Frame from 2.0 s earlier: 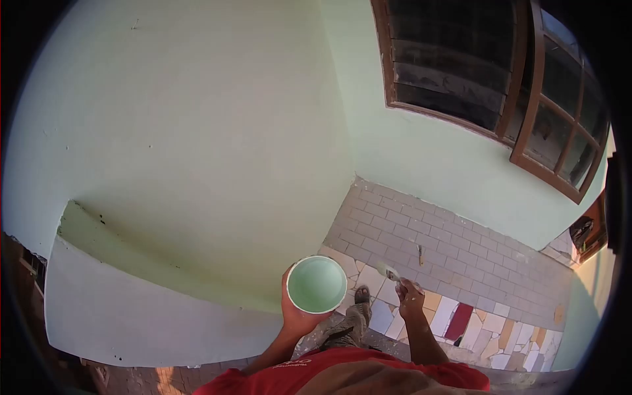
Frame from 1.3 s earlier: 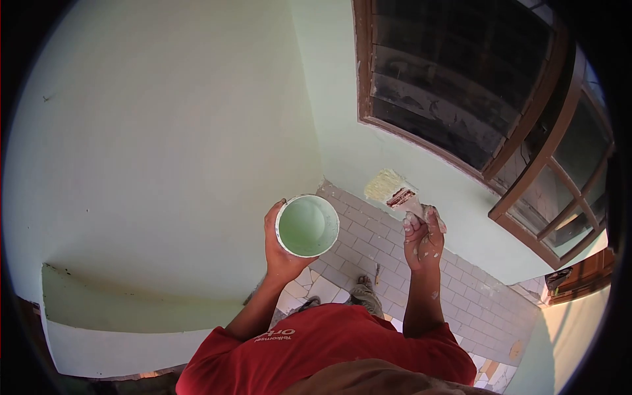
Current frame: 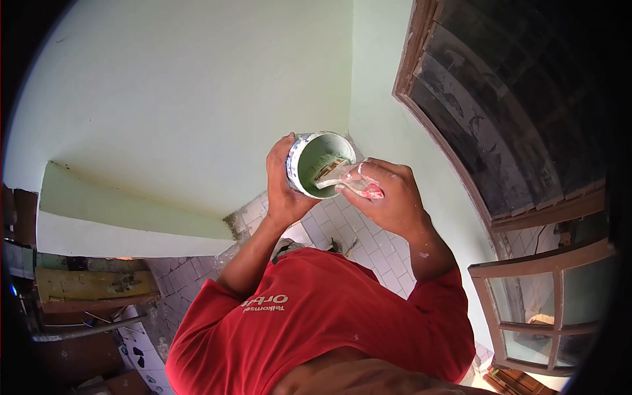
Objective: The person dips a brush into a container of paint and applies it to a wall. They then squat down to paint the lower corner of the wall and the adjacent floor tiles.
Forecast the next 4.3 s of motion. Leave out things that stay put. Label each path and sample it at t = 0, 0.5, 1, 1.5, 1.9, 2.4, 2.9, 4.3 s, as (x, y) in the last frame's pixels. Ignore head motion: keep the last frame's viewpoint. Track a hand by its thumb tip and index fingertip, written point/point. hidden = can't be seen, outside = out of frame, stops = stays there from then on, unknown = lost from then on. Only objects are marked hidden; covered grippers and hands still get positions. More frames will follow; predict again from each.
blue-patterned white paint container: (320, 165) (295, 174) (264, 198) (194, 242) (163, 261) (161, 241) (150, 217) (132, 275)
paintbrush with red-tipped handle: (341, 178) (313, 180) (274, 201) (199, 248) (170, 247) (165, 232) (146, 197) (125, 192)
left hand: (328, 183)/(293, 137) (309, 191)/(265, 153) (279, 215)/(236, 186) (211, 252)/(169, 236) (180, 270)/(143, 257) (176, 254)/(145, 242) (167, 224)/(135, 224) (144, 266)/(124, 284)
right hand: (345, 188)/(355, 174) (317, 191)/(321, 176) (278, 210)/(281, 198) (202, 255)/(201, 244) (173, 236)/(177, 234) (170, 230)/(172, 223) (151, 198)/(147, 190) (127, 187)/(129, 186)

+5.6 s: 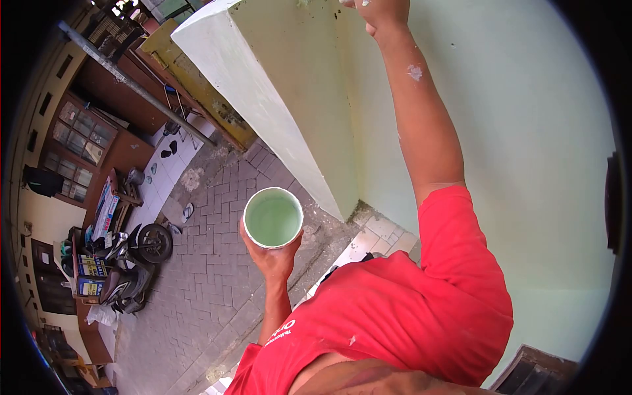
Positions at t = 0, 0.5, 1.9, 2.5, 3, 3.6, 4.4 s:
blue-patterned white paint container: (273, 218) (262, 219) (260, 223) (258, 227) (251, 232) (255, 225) (253, 223)
paintbrush with red-tipped handle: hidden (351, 153) (313, 49) (277, 40) (342, 162) (306, 57) (306, 30)
left hand: (301, 232)/(251, 214) (291, 233)/(240, 212) (290, 236)/(237, 216) (287, 241)/(236, 220) (280, 245)/(230, 225) (284, 239)/(233, 219) (284, 235)/(231, 217)
right hand: outside (356, 148)/(356, 151) (324, 50)/(324, 52) (294, 32)/(301, 42) (349, 157)/(349, 160) (321, 59)/(322, 59) (299, 42)/(310, 35)

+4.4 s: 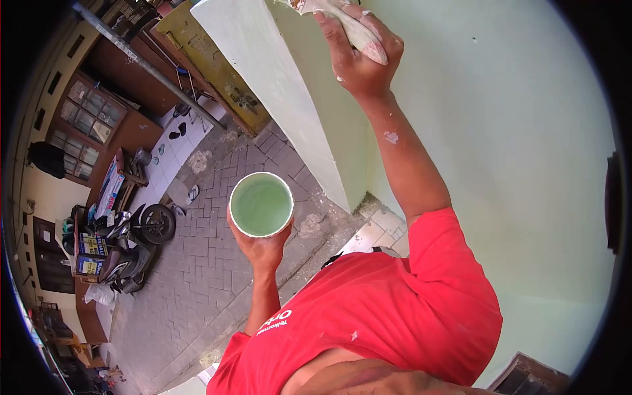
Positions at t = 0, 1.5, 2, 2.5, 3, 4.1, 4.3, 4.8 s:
blue-patterned white paint container: (261, 205) (260, 208) (246, 217) (255, 208) (262, 205) (287, 197) (285, 188) (279, 189)
paintbrush with red-tipped handle: (331, 10) (351, 127) (358, 147) (353, 101) (356, 150) (370, 106) (385, 58) (369, 143)
left hand: (291, 220)/(237, 198) (294, 225)/(241, 200) (277, 234)/(244, 208) (285, 230)/(255, 200) (294, 227)/(264, 194) (318, 210)/(286, 187) (315, 206)/(285, 179) (307, 210)/(274, 173)
right hand: (323, 21)/(335, 15) (348, 137)/(353, 130) (361, 150)/(365, 147) (355, 104)/(352, 102) (356, 147)/(357, 151) (368, 103)/(368, 105) (399, 61)/(395, 59) (373, 140)/(373, 145)

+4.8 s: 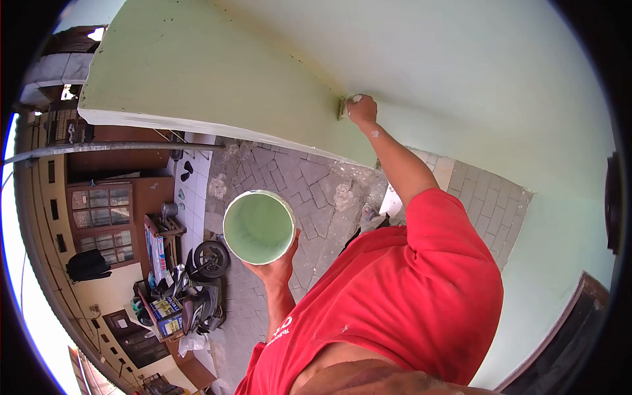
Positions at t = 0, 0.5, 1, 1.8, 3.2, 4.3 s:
blue-patterned white paint container: (260, 227) (257, 227) (267, 223) (315, 177) (405, 277) (375, 204)
paintbrush with red-tipped handle: (348, 105) (290, 78) (324, 100) (350, 81) (417, 293) (396, 200)
left hand: (297, 232)/(248, 214) (298, 230)/(246, 215) (306, 231)/(256, 210) (336, 200)/(282, 166) (407, 296)/(394, 260) (378, 221)/(359, 189)
right hand: (349, 100)/(353, 104) (308, 74)/(308, 73) (323, 99)/(327, 101) (382, 52)/(410, 56) (410, 301)/(417, 290) (399, 204)/(402, 200)

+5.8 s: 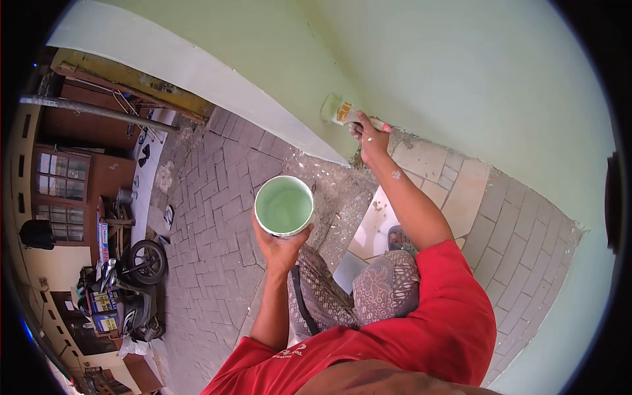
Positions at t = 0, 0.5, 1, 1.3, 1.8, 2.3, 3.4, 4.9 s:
blue-patterned white paint container: (284, 206) (290, 215) (278, 221) (277, 220) (261, 227) (257, 233) (251, 245) (273, 226)
paintbrush with red-tipped handle: (351, 115) (307, 24) (365, 122) (273, 24) (353, 120) hidden (348, 127) hidden
left hand: (311, 228)/(268, 198) (314, 237)/(276, 206) (305, 242)/(266, 214) (306, 242)/(262, 212) (293, 248)/(247, 221) (290, 251)/(240, 227) (284, 262)/(235, 237) (302, 237)/(273, 220)
right hand: (358, 112)/(362, 116) (315, 23)/(317, 24) (371, 115)/(375, 118) (286, 12)/(287, 16) (361, 112)/(363, 116) unknown

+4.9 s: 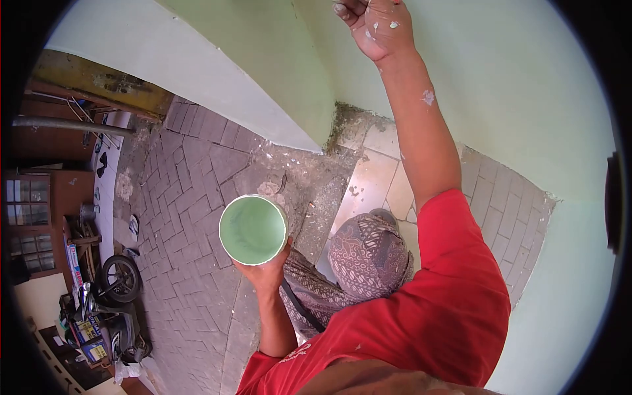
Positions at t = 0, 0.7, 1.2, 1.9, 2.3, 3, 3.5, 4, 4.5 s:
blue-patterned white paint container: (254, 230) (254, 232) (261, 234) (254, 234) (253, 210) (253, 207) (253, 206) (256, 203) (260, 197)
paintbrush with red-tipped handle: hidden (316, 31) (344, 131) (329, 126) (326, 119) (341, 147) (311, 91) (335, 112) (340, 107)
left hand: (288, 239)/(253, 223) (291, 240)/(257, 225) (297, 241)/(263, 227) (291, 235)/(253, 223) (289, 216)/(255, 202) unknown
right hand: outside (332, 31)/(336, 28) (350, 129)/(352, 134) (340, 125)/(340, 123) (325, 116)/(327, 117) (345, 142)/(349, 145) (334, 90)/(336, 84) (338, 105)/(345, 112) (351, 107)/(353, 109)

